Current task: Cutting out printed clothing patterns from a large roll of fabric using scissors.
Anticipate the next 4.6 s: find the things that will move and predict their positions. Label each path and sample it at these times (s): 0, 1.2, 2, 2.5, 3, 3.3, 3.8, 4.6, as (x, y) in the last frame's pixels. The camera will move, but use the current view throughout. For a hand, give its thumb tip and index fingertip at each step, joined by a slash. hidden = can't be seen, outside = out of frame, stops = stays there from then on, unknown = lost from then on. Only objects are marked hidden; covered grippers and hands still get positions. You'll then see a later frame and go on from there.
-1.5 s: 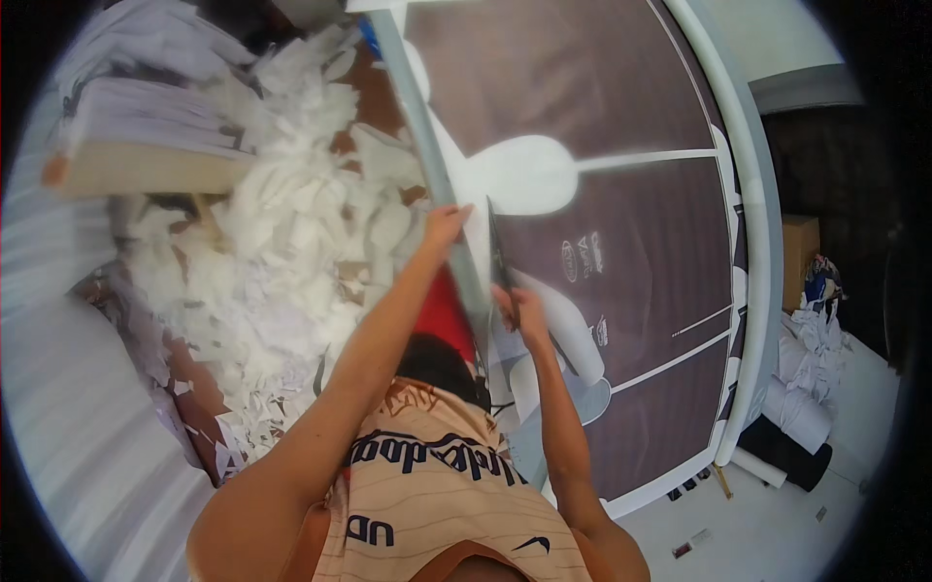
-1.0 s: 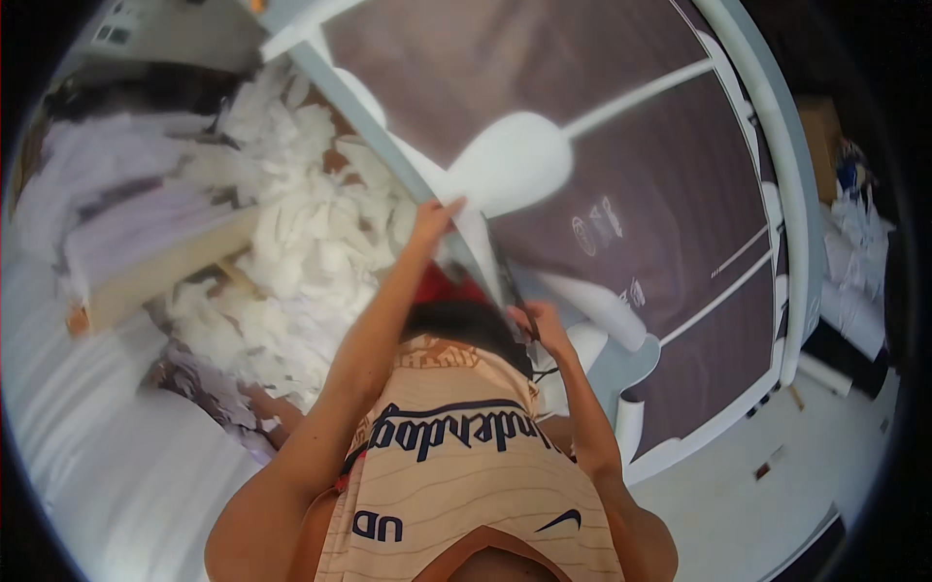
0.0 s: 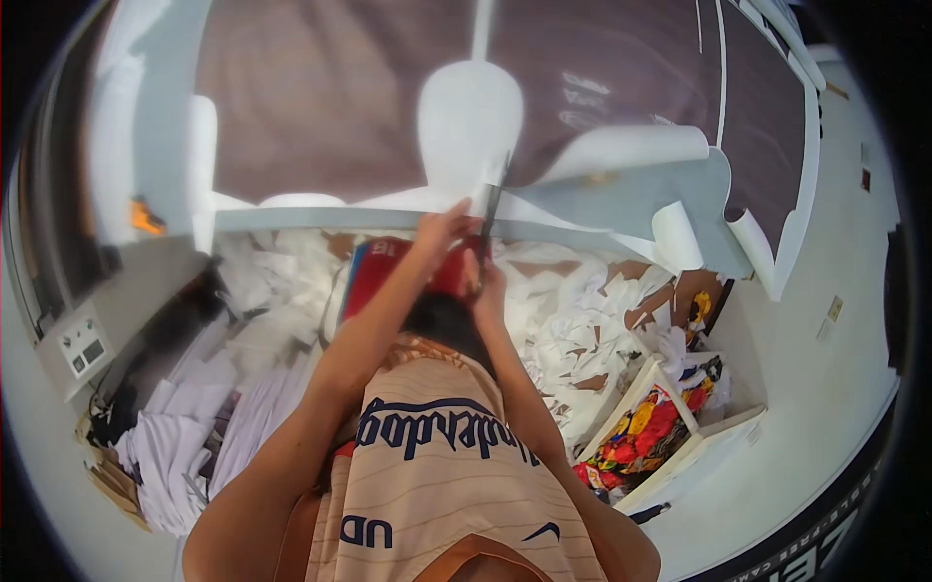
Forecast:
large black scissors: (489, 226) (506, 195) (533, 171) (543, 152) (557, 121) (565, 105) (557, 79) (523, 43)
right hand: (466, 253)/(471, 276) (491, 222)/(490, 240) (524, 206)/(534, 225) (546, 186)/(559, 205) (573, 152)/(590, 165) (590, 134)/(606, 140) (587, 103)/(603, 99) (565, 44)/(574, 29)

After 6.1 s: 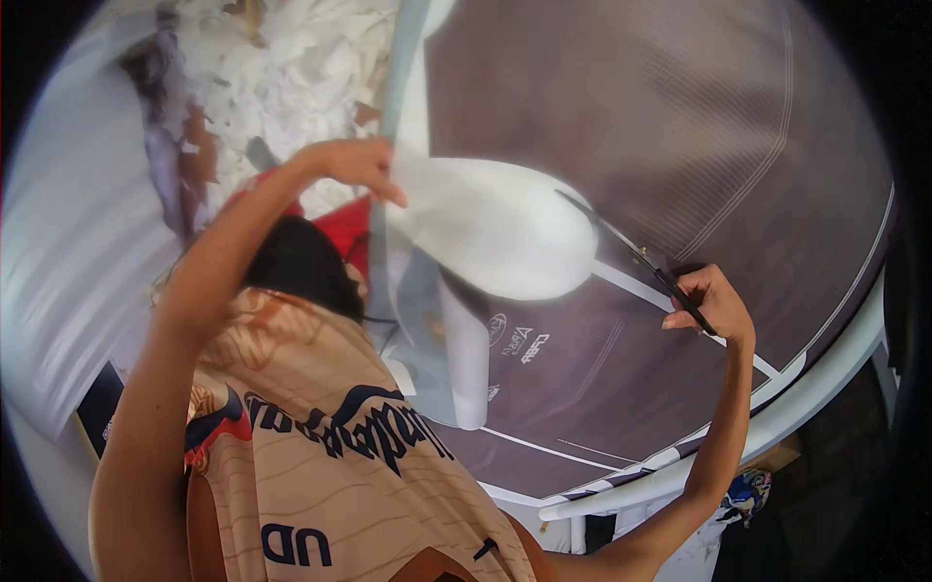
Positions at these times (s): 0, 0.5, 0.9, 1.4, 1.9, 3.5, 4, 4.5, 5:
large black scissors: (648, 263) (627, 231) (600, 205) (573, 195) (525, 249) (425, 260) (431, 216) (430, 155) (382, 104)
oval white offcut: (498, 226) (502, 230) (503, 230) (501, 234) (465, 225) (400, 199) (397, 200) (399, 197) (387, 82)
left hand: (405, 204)/(398, 200) (407, 205)/(405, 201) (411, 206)/(406, 203) (415, 211)/(399, 206) (431, 172)/(438, 183) (409, 161)/(422, 159) (405, 160)/(420, 161) (407, 163)/(418, 163) outside
right hand: (663, 326)/(687, 315) (646, 297)/(677, 277) (635, 269)/(666, 241) (600, 254)/(638, 224) (522, 310)/(554, 302) (389, 284)/(414, 297) (397, 255)/(419, 271) (395, 196)/(417, 211) (358, 124)/(362, 157)

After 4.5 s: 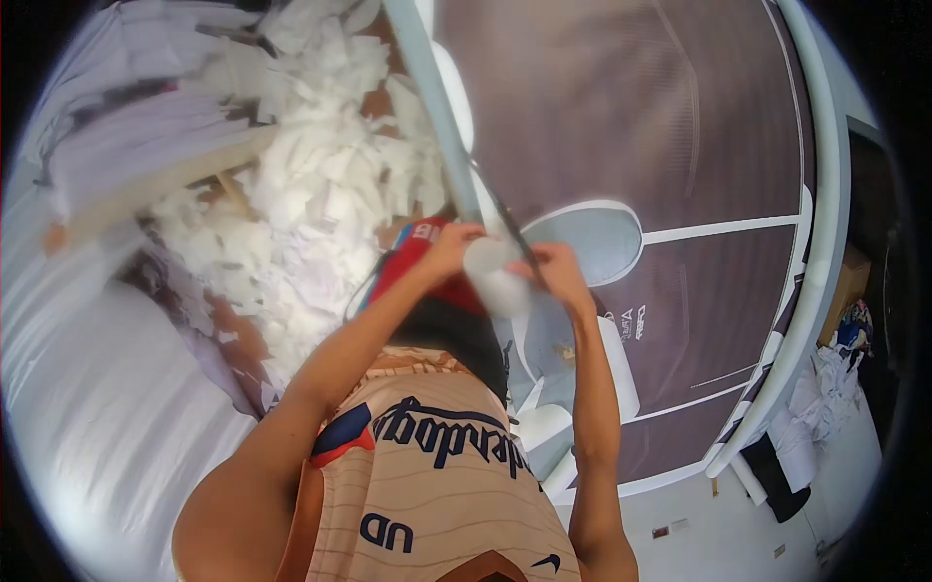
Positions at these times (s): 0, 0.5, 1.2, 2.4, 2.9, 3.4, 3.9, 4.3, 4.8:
large black scissors: (513, 230) (473, 208) (431, 108) (438, 77) (434, 53) outside (490, 102) (453, 82) (348, 29)
oval white offcut: (495, 274) (438, 195) hidden hidden hidden hidden hidden hidden hidden
white corner offcut strip: hidden outside outside outside outside outside (393, 2) hidden hidden
left hand: (488, 246)/(493, 243) (373, 123)/(367, 108) (431, 37)/(433, 44) (432, 35)/(435, 41) unknown
right hand: (506, 268)/(523, 272) (465, 229)/(477, 251) (413, 134)/(420, 157) (414, 109)/(419, 127) (411, 75)/(422, 94) (408, 18)/(419, 39) (456, 133)/(458, 160) (418, 109)/(414, 132) (310, 39)/(293, 61)

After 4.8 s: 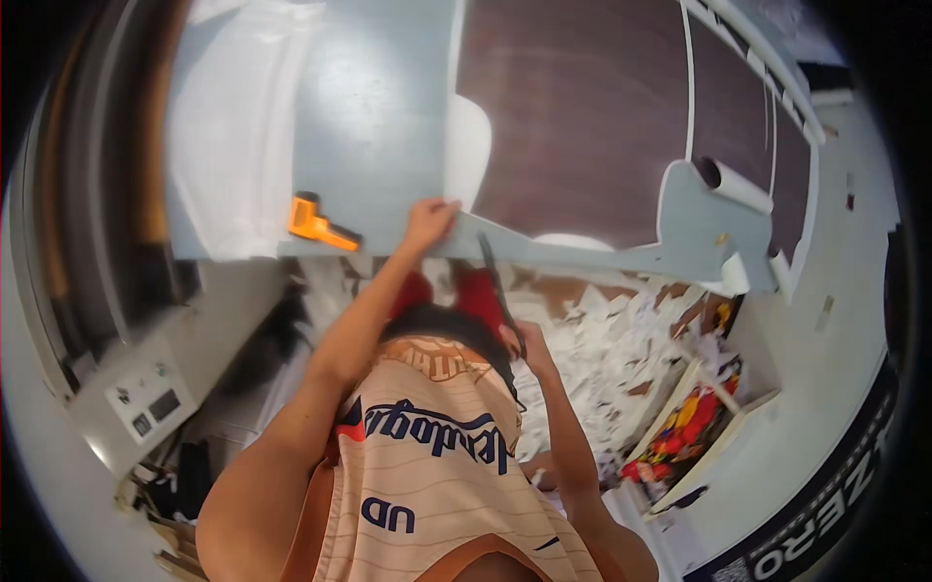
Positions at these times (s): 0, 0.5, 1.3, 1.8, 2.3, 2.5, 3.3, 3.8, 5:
large black scissors: (499, 295) (458, 249) (466, 235) (490, 196) (512, 163) (518, 153) (507, 136) (461, 157) (456, 109)
long white offcut with rounded flap: (466, 148) (469, 159) (468, 154) (466, 150) (462, 150) (461, 149) (462, 137) (441, 145) (413, 135)
left hand: (457, 204)/(455, 215) (456, 206)/(452, 215) (453, 206)/(449, 215) (451, 209)/(449, 221) (448, 214)/(447, 223) (449, 215)/(448, 225) (446, 198)/(442, 205) (443, 103)/(442, 110) (439, 108)/(445, 111)
right hand: (501, 326)/(507, 342) (438, 276)/(438, 288) (451, 254)/(448, 265) (500, 217)/(478, 231) (523, 198)/(524, 206) (533, 187)/(544, 193) (521, 169)/(542, 176) (449, 182)/(450, 202) (438, 123)/(445, 146)

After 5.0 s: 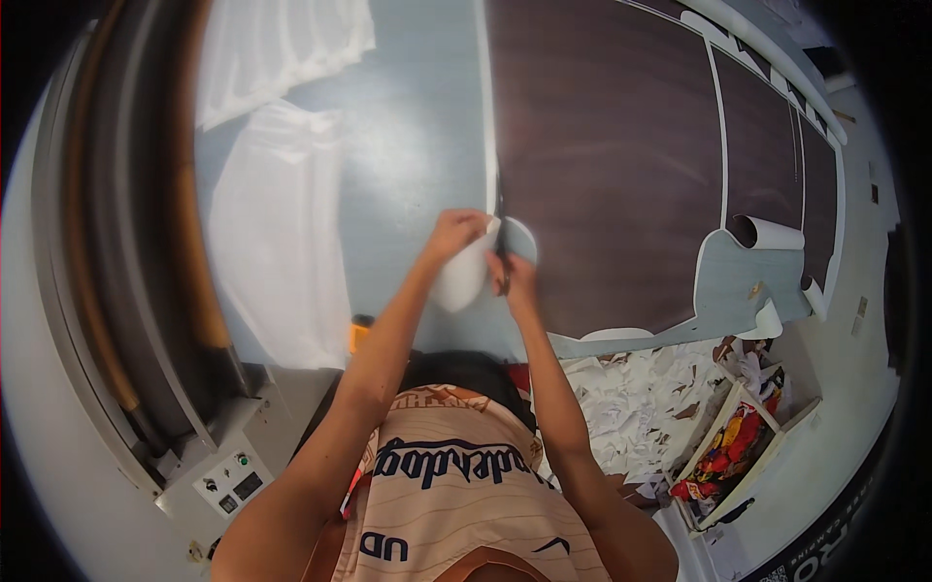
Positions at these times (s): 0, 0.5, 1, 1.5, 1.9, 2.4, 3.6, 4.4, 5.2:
large black scissors: (502, 233) (501, 226) (500, 223) (501, 179) (500, 142) (498, 83) (487, 16) (544, 30) outside
long white offcut with rounded flap: (466, 274) (463, 271) (463, 275) (464, 269) (468, 266) (469, 268) (468, 264) (463, 241) (480, 176)
left hand: (484, 223)/(490, 223) (484, 223)/(488, 228) (481, 226)/(488, 226) (482, 227)/(486, 230) (484, 223)/(485, 232) (482, 226)/(482, 236) (484, 224)/(484, 235) (491, 97)/(477, 70) (459, 93)/(445, 70)
right hand: (487, 252)/(496, 273) (482, 251)/(494, 273) (484, 244)/(494, 264) (486, 195)/(495, 218) (484, 155)/(492, 170) (481, 92)/(496, 118) (468, 19)/(485, 41) (544, 35)/(562, 59) outside/(587, 9)

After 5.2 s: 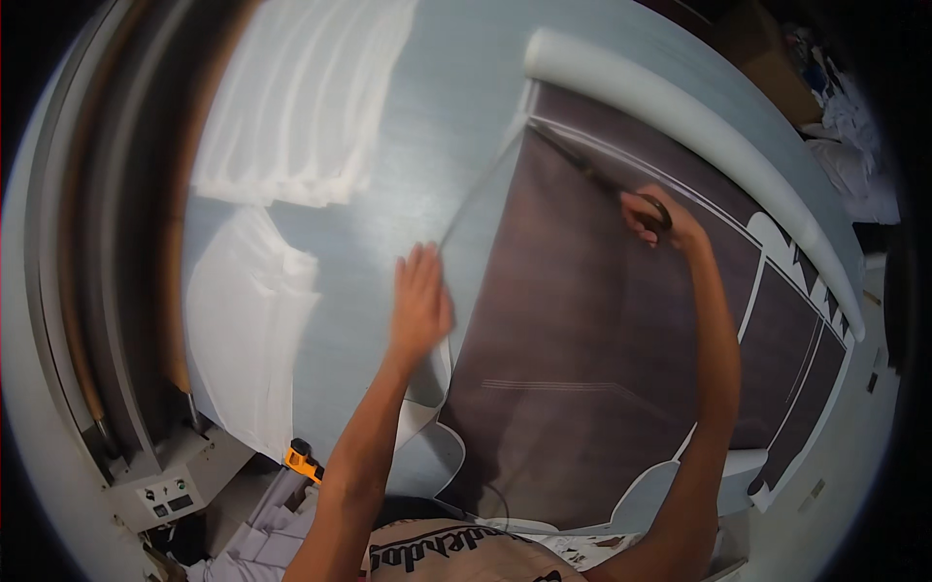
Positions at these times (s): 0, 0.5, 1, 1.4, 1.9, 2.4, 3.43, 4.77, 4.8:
large black scissors: (600, 178) (609, 149) (622, 219) (536, 493) (540, 577) outside (647, 496) (676, 457) (677, 456)
long white offcut with rounded flap: (422, 404) (422, 402) (422, 398) (415, 413) (422, 424) (354, 475) hidden hidden hidden
left hand: (441, 289)/(435, 254) (442, 291)/(434, 256) (443, 292)/(434, 256) (444, 290)/(438, 257) (397, 406)/(406, 387) (347, 497)/(346, 486) (551, 501)/(552, 498) (552, 510)/(549, 506) (552, 510)/(548, 506)
right hand: (619, 193)/(638, 222) (625, 161)/(642, 188) (630, 259)/(652, 265) (539, 521)/(548, 523) outside outside (633, 507)/(625, 512) (660, 470)/(651, 479) (662, 468)/(653, 477)

